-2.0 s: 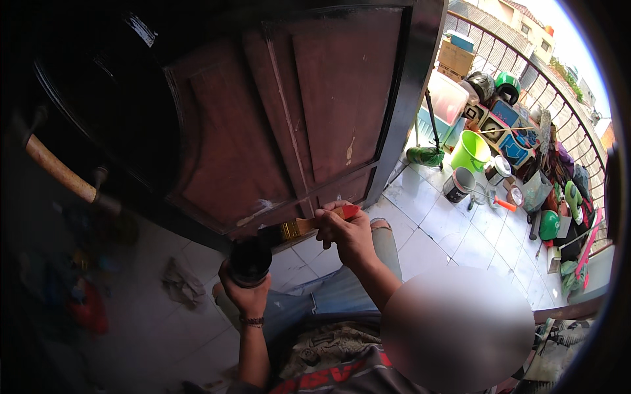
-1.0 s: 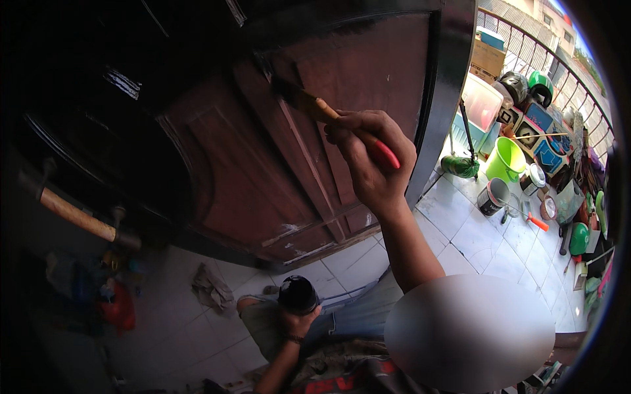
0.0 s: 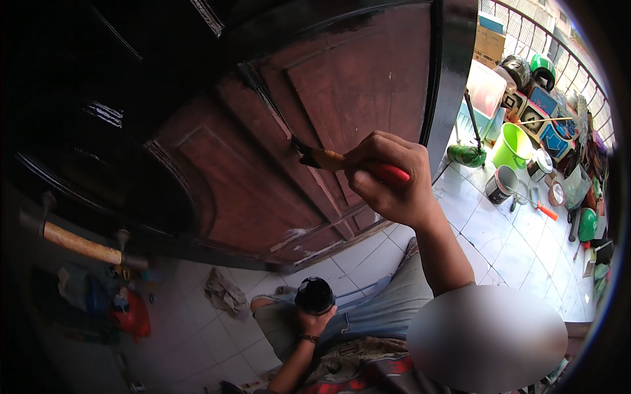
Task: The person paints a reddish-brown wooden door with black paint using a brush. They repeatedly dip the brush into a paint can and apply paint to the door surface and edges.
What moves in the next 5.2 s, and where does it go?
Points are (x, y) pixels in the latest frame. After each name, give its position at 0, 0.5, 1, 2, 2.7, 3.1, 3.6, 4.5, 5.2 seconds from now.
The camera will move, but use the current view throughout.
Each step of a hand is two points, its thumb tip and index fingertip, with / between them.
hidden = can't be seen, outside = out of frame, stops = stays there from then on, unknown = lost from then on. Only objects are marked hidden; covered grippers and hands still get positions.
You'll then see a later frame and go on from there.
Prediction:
paintbrush with red-tipped wooden handle: (340, 163) (339, 86) (328, 141) (329, 63) (326, 139) (354, 205) (339, 171) (322, 132) (351, 167)
left hand: (335, 307)/(319, 293) (336, 306)/(315, 291) (335, 309)/(319, 294) (334, 309)/(313, 293) (335, 310)/(316, 294) (335, 311)/(312, 292) (336, 311)/(311, 292) (337, 311)/(311, 291) (333, 313)/(303, 293)
right hand: (351, 175)/(353, 164) (339, 107)/(343, 99) (345, 142)/(342, 140) (345, 68)/(342, 63) (339, 126)/(336, 129) (365, 198)/(363, 196) (359, 173)/(356, 169) (347, 134)/(341, 129) (366, 162)/(364, 156)

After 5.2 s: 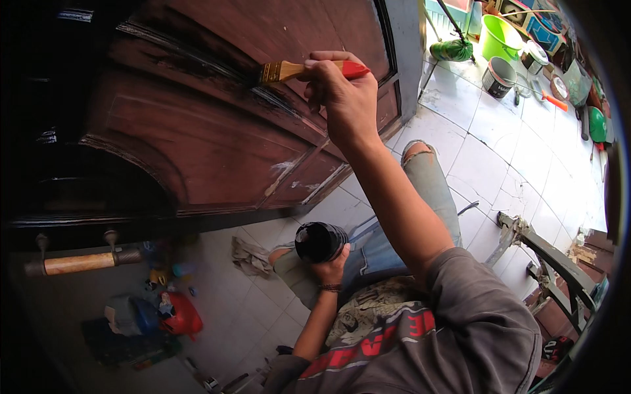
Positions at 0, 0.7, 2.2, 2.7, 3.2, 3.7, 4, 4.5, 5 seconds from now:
paintbrush with red-tipped wooden handle: (300, 72) (308, 96) (323, 121) (328, 124) (297, 93) (306, 93) (335, 127) (331, 111) (336, 135)
right hand: (312, 60)/(311, 56) (315, 89)/(315, 89) (343, 114)/(338, 116) (348, 121)/(344, 124) (319, 85)/(315, 89) (328, 85)/(325, 87) (347, 120)/(347, 123) (340, 105)/(341, 103) (348, 131)/(347, 132)

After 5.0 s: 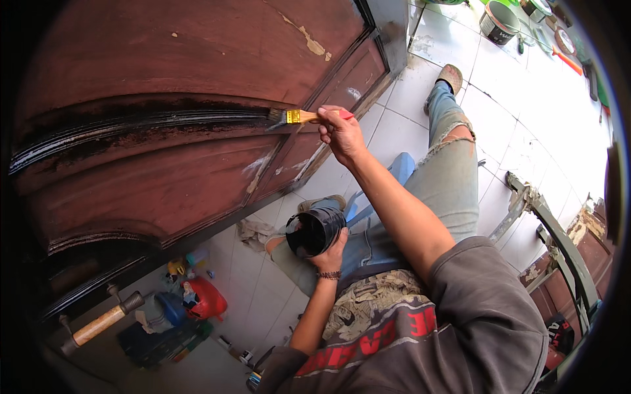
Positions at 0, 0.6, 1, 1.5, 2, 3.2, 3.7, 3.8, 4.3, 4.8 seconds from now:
paintbrush with red-tipped wooden handle: (309, 116) (315, 116) (316, 114) (315, 135) (317, 123) (326, 117) (325, 112) (304, 109) (329, 126) (317, 113)
right hand: (322, 109)/(322, 109) (316, 115)/(316, 110) (320, 117)/(321, 112) (317, 137)/(318, 133) (337, 122)/(333, 118) (345, 111)/(349, 114) (327, 105)/(335, 112) (308, 102)/(316, 107) (345, 119)/(348, 122) (334, 111)/(338, 113)

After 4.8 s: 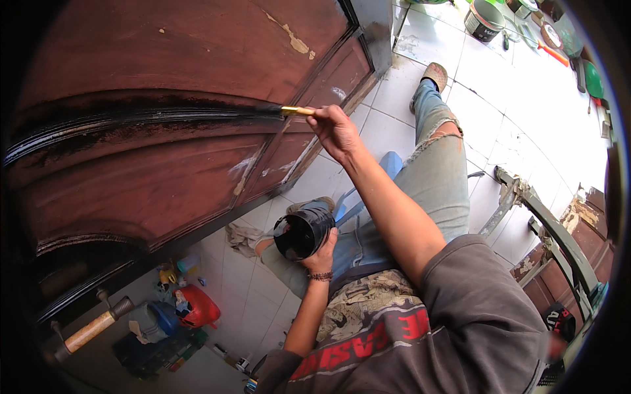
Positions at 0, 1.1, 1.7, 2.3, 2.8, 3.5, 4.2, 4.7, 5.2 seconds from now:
paintbrush with red-tipped wooden handle: (304, 111) (304, 106) (330, 125) (309, 121) (331, 126) (306, 127) (314, 150) (302, 130) (301, 123)
small black paint can: (303, 233) (306, 227) (301, 235) (299, 239) (297, 240) stops
right hand: (320, 109)/(324, 111) (305, 103)/(315, 103) (343, 127)/(347, 124) (308, 128)/(311, 127) (341, 127)/(338, 123) (300, 144)/(305, 132) (313, 167)/(315, 146) (306, 150)/(302, 132) (302, 135)/(305, 127)

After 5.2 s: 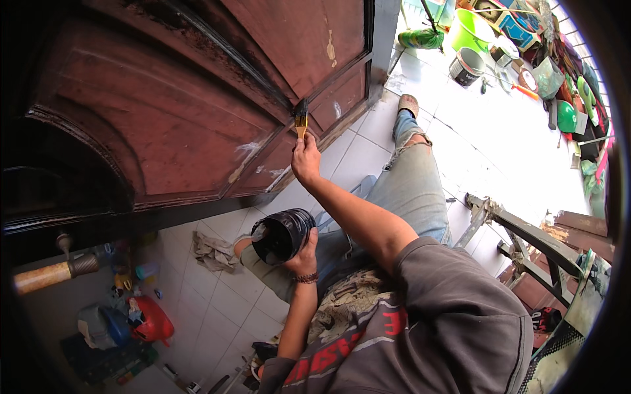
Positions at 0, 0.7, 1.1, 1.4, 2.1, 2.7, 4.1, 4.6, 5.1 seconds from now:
paintbrush with red-tipped wooden handle: (301, 128) (318, 139) (296, 134) (308, 123) (328, 114) (320, 127) (306, 127) (311, 121) (331, 112)
right hand: (301, 138)/(303, 133) (324, 148)/(321, 138) (298, 145)/(298, 136) (314, 127)/(310, 125) (336, 115)/(333, 119) (329, 124)/(328, 126) (316, 134)/(312, 129) (317, 117)/(320, 119) (338, 116)/(336, 116)

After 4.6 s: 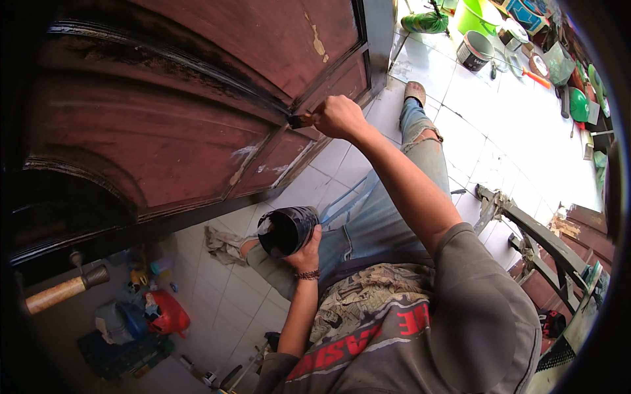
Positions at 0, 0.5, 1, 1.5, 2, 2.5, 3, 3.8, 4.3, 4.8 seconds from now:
paintbrush with red-tipped wooden handle: (309, 119) (329, 109) (305, 122) (304, 110) (302, 104) (293, 107) (309, 108) (349, 166) (335, 112) (232, 279)
small black paint can: (288, 230) (287, 231) (285, 231) (287, 231) (288, 230) (289, 229) (291, 228) (287, 216) (256, 215) (254, 234)
right hand: (315, 115)/(318, 117) (335, 114)/(335, 112) (309, 130)/(308, 127) (309, 118)/(307, 114) (305, 105)/(316, 104) (290, 106)/(304, 109) (302, 107)/(319, 108) (352, 183)/(348, 167) (380, 102)/(358, 92) (251, 296)/(229, 282)

